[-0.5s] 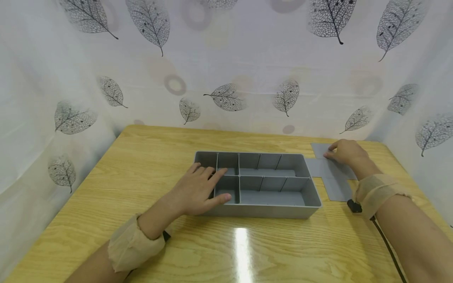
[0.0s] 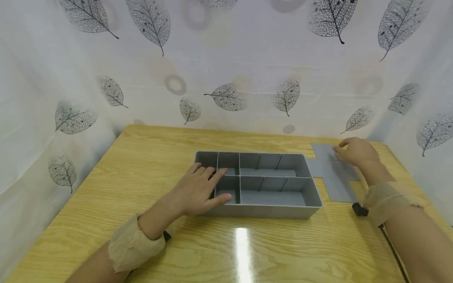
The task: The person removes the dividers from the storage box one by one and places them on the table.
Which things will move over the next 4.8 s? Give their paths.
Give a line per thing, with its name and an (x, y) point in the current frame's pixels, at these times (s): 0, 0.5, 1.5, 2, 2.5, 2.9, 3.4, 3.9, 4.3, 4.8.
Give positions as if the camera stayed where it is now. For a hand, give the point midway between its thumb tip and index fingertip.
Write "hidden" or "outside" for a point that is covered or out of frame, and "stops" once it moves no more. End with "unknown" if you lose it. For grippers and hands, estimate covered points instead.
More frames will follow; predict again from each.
right hand: (339, 150) (366, 181) (358, 157) (344, 154) (342, 157) (329, 153) (325, 155) (324, 152) (297, 137) (248, 160)

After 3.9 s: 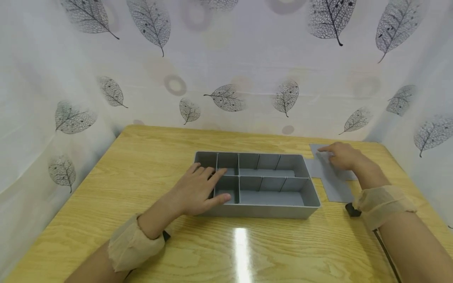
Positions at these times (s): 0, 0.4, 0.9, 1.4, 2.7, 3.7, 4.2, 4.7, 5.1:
small gray divider: (239, 164) (239, 164) (239, 164) (238, 163) (239, 157) (277, 140) (343, 136) (374, 178) (375, 189)
right hand: (323, 152) (296, 138) (248, 160) (239, 172) (240, 164) (291, 152) (355, 146) (386, 179) (388, 192)

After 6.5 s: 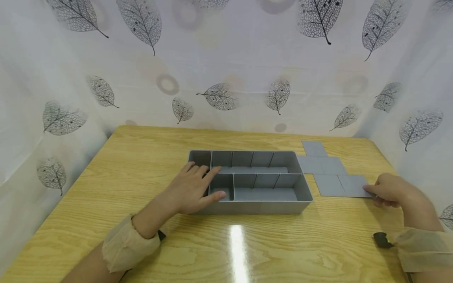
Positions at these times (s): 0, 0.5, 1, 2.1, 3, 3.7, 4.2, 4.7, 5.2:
gray storage box: (248, 182) (248, 182) (248, 182) (248, 182) (248, 182) (248, 182) (248, 182) (241, 181) (225, 181)
small gray divider: (234, 187) (234, 187) (234, 187) (233, 187) (233, 186) (240, 168) (269, 157) (327, 165) (310, 191)
left hand: (221, 181) (221, 181) (222, 181) (220, 180) (219, 179) (219, 180) (218, 181) (212, 181) (198, 180)

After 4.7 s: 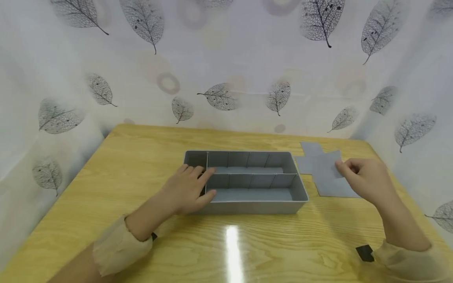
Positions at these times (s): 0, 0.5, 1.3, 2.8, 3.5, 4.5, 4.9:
gray storage box: (243, 182) (227, 181) stops
small gray divider: (327, 166) (311, 191) (304, 191) (305, 184) (305, 183) (301, 186) (301, 186)
left hand: (214, 181) (200, 180) stops
right hand: (338, 171) (325, 195) (304, 206) (306, 198) (306, 197) (309, 191) (285, 173)

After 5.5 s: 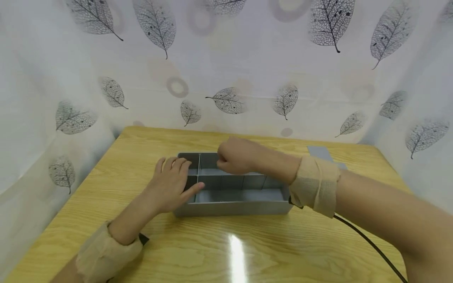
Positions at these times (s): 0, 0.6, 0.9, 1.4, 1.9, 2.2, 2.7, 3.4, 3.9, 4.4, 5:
small gray divider: (199, 164) (199, 163) (197, 162) (197, 159) (194, 147) (197, 126) (270, 117) (339, 139) (340, 146) (342, 153) (339, 153)
left hand: (196, 173) (196, 180) stops
right hand: (226, 165) (200, 172) (200, 171) (198, 167) (193, 151) (205, 128) (283, 121) (350, 145) unknown

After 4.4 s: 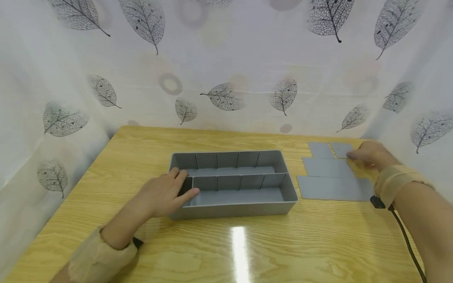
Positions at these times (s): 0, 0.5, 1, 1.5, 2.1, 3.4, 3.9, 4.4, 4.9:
left hand: (191, 185) (192, 185) (192, 183) (191, 183) (180, 185) stops
right hand: (354, 158) (350, 154) (337, 139) (240, 157) (193, 191) (193, 200) (192, 196) (193, 183) (190, 182)

